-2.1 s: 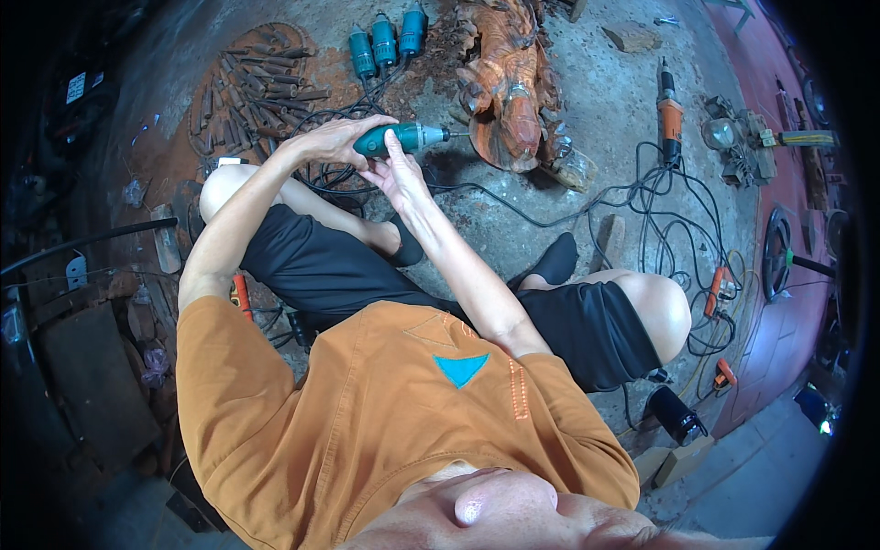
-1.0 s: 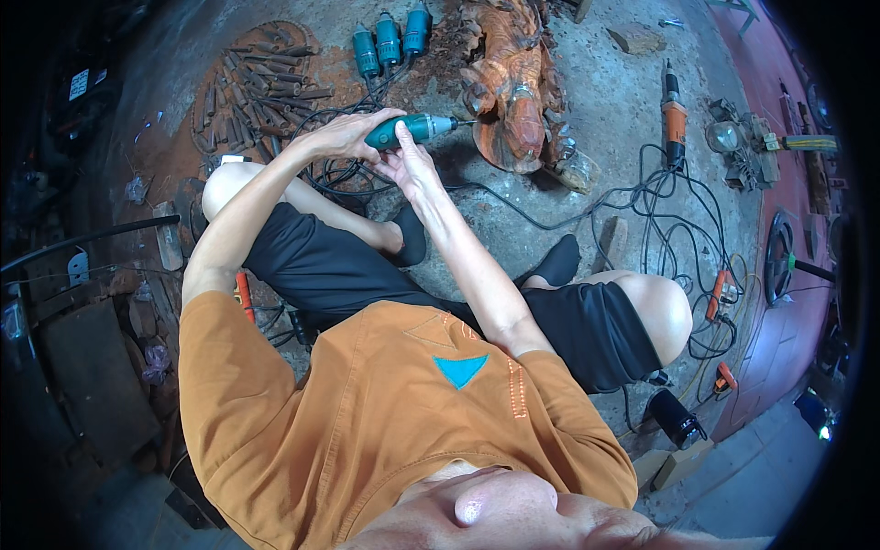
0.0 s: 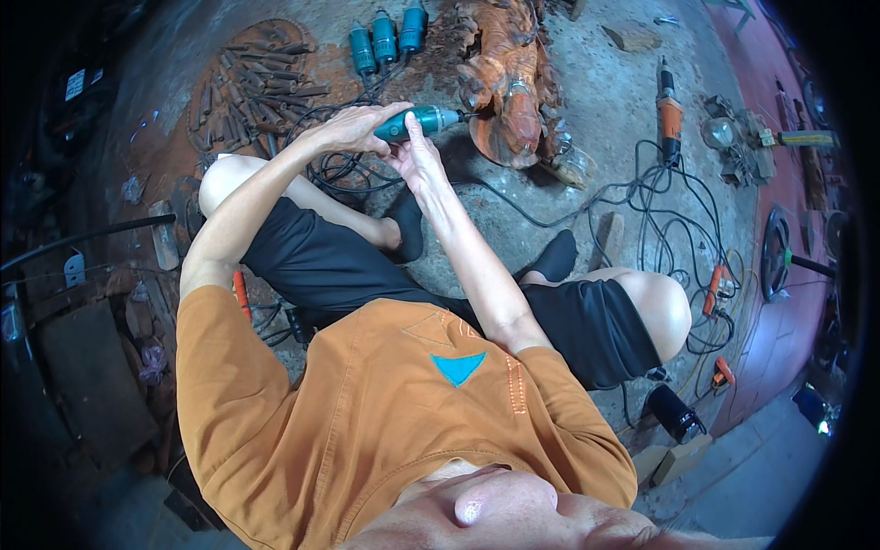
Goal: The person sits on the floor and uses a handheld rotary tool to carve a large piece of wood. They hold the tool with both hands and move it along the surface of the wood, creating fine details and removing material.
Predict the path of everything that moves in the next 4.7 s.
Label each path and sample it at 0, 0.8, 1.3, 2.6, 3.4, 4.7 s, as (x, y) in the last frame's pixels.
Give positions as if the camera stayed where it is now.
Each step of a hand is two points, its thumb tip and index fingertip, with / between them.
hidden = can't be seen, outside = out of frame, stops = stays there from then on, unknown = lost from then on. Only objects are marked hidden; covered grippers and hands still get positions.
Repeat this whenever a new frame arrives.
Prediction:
teal handheld rotary tool: (417, 122) (415, 131) (416, 124) (414, 140) stops
left hand: (383, 154)/(410, 105) (378, 163)/(407, 112) (383, 156)/(407, 107) (376, 171)/(408, 121) (377, 173)/(410, 122) (385, 176)/(414, 123)
right hand: (413, 114)/(394, 121) (410, 121)/(391, 128) (411, 115)/(394, 122) (411, 130)/(392, 140) (412, 130)/(394, 139) (414, 131)/(402, 139)

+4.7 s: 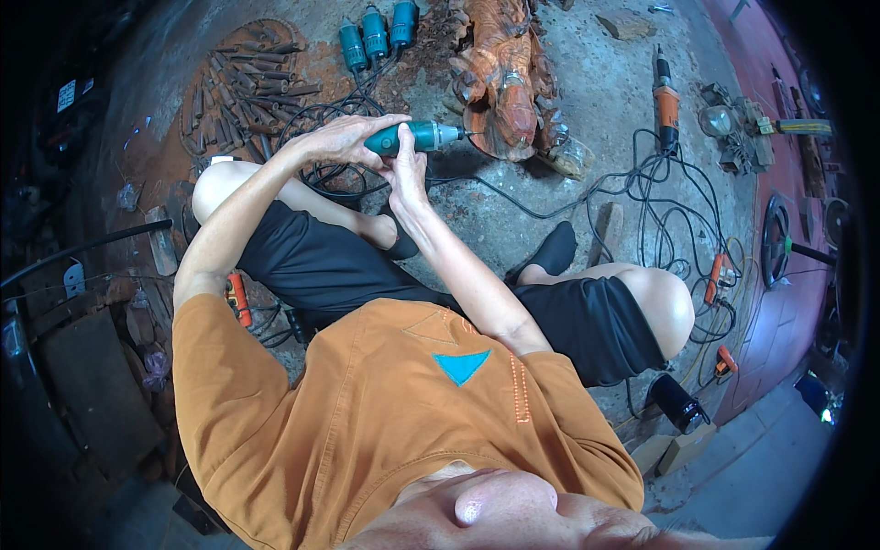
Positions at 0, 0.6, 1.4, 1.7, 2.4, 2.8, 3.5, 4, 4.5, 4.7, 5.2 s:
teal handheld rotary tool: (411, 137) (412, 140) (416, 134) (417, 134) (422, 148) (424, 139) (426, 131) (427, 137) (427, 128) (428, 132) (424, 124)
left hand: (380, 173)/(407, 118) (381, 176)/(408, 120) (384, 169)/(411, 115) (387, 170)/(411, 113) (386, 179)/(420, 126) (390, 170)/(419, 118) (391, 163)/(420, 110) (390, 163)/(422, 112) (393, 160)/(420, 105) stops
right hand: (408, 126)/(395, 134) (408, 130)/(401, 137) (412, 123)/(400, 131) (410, 123)/(401, 131) (419, 139)/(415, 141) (423, 128)/(413, 131) (427, 122)/(407, 127) (430, 127)/(409, 128) (433, 116)/(405, 123) (432, 120)/(405, 126) (429, 113)/(397, 122)

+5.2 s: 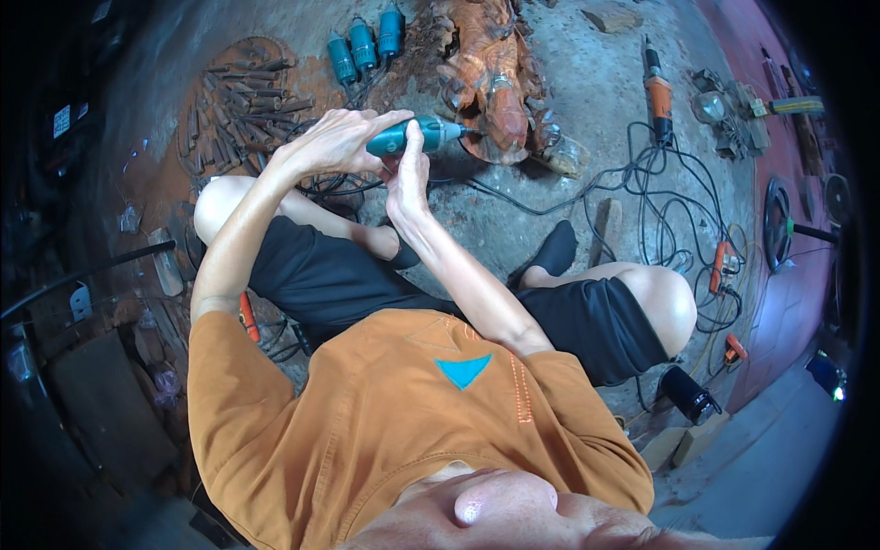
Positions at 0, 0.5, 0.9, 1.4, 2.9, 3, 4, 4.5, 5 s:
teal handheld rotary tool: (415, 135) (410, 104) (420, 93) (437, 83) (438, 77) (438, 76) (438, 51) stops
left hand: (384, 178)/(409, 112) (369, 141)/(398, 79) (387, 128)/(425, 69) (387, 94)/(449, 58) (390, 91)/(446, 53) (389, 90)/(445, 50) (406, 69)/(447, 26) stops
right hand: (420, 124)/(390, 134) (422, 96)/(382, 101) (434, 85)/(392, 87) (451, 73)/(400, 71) (452, 68)/(399, 66) (451, 65)/(399, 65) (455, 41)/(408, 41) stops

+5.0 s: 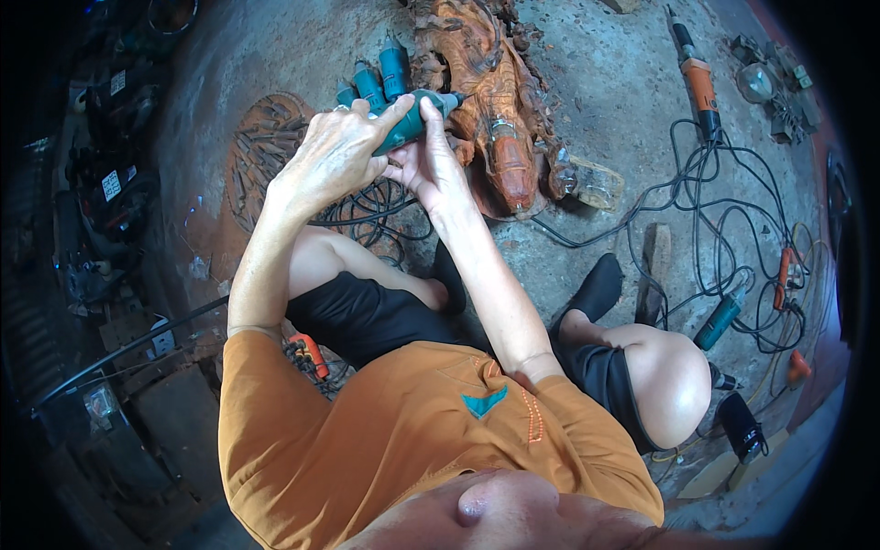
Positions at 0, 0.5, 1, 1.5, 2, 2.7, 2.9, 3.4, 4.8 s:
teal handheld rotary tool: (410, 120) (410, 127) (406, 122) (416, 112) (418, 121) (420, 129) (420, 133) (418, 144) (416, 146)
left hand: (381, 154)/(411, 93) (376, 165)/(409, 101) (372, 156)/(406, 94) (391, 140)/(429, 84) (392, 153)/(429, 95) (392, 165)/(430, 103) (389, 170)/(429, 108) (385, 176)/(427, 115) (378, 184)/(414, 118)
right hand: (429, 102)/(387, 109) (430, 109)/(395, 113) (427, 103)/(390, 107) (449, 92)/(405, 94) (448, 105)/(403, 106) (449, 109)/(405, 113) (449, 114)/(407, 117) (447, 122)/(409, 127) (437, 126)/(403, 131)

